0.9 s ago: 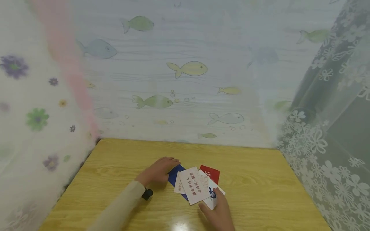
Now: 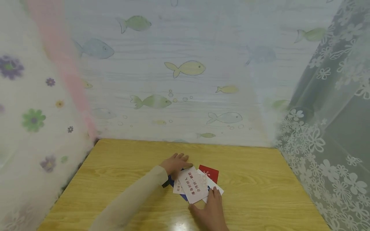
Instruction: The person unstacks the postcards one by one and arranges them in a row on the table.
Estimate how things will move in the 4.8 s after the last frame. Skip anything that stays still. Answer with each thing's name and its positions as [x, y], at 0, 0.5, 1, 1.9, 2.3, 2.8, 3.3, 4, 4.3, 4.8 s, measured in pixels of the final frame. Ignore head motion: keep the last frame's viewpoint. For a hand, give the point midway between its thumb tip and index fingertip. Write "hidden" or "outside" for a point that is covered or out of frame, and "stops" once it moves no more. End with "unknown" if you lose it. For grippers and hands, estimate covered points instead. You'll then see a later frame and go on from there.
left hand: [183, 171] [182, 173] [181, 175] [180, 177] [180, 178] [181, 180] [182, 179] [181, 182] [180, 184] [178, 185]
right hand: [198, 195] [197, 196] [198, 197] [201, 195] [203, 195] [204, 196] [206, 196] [209, 195] [210, 195] [209, 191]

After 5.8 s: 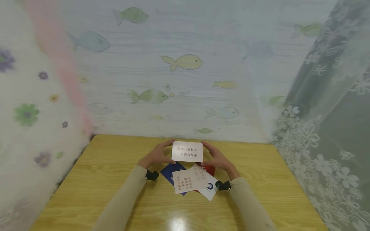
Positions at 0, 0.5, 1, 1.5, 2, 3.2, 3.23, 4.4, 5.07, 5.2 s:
left hand: [174, 152] [174, 150] [175, 149] [175, 149] [174, 147] [169, 165] [169, 166] [175, 179] stops
right hand: [200, 153] [198, 150] [198, 149] [199, 150] [200, 148] [202, 173] stops

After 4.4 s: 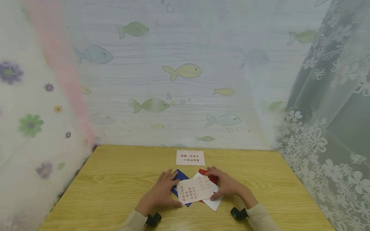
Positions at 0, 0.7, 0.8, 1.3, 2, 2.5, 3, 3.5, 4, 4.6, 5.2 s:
pink Good Luck postcard: [197, 190] [196, 187] [196, 185] [195, 183] [185, 178] [175, 171] [166, 164] [161, 160] stops
left hand: [180, 192] [180, 190] [179, 189] [178, 184] [168, 180] [158, 173] [150, 166] [148, 161] stops
right hand: [205, 186] [206, 184] [206, 183] [207, 182] [199, 178] [188, 170] [179, 163] [173, 159] stops

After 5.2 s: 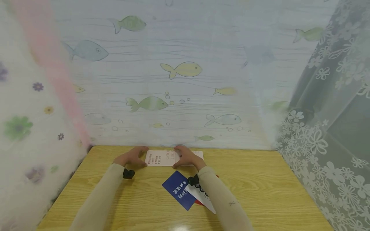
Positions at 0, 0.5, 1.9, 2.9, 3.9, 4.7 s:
white postcard with blue circles: [201, 192] [201, 192] [207, 194] [207, 197] stops
left hand: [146, 157] [151, 165] [194, 185] [193, 188] stops
right hand: [172, 157] [186, 160] [216, 202] stops

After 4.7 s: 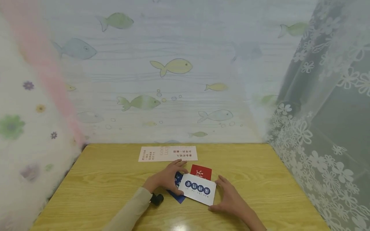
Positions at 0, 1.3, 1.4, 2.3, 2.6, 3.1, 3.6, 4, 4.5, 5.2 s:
white postcard with blue circles: [197, 189] [201, 185] [201, 185] [206, 175] [207, 172] [208, 169] [208, 164] [208, 160] [208, 155] [209, 151]
left hand: [185, 183] [185, 181] [185, 180] [191, 172] [192, 169] [193, 167] [193, 162] [194, 160] [194, 154] [196, 152]
right hand: [208, 194] [214, 188] [215, 188] [220, 178] [220, 175] [220, 170] [221, 164] [220, 161] [218, 156] [219, 152]

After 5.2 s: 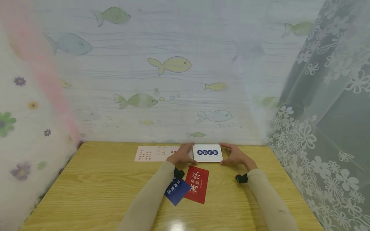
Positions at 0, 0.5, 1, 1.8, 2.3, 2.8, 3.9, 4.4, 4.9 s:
blue postcard: [175, 188] [175, 188] [175, 188] [175, 188] [175, 188] [172, 188] [173, 192] [172, 194] [171, 196]
left hand: [194, 153] [196, 153] [196, 153] [186, 153] [167, 174] [163, 179] [163, 186] [162, 189] [158, 191]
right hand: [218, 153] [220, 153] [219, 153] [215, 154] [202, 176] [188, 193] [183, 197] stops

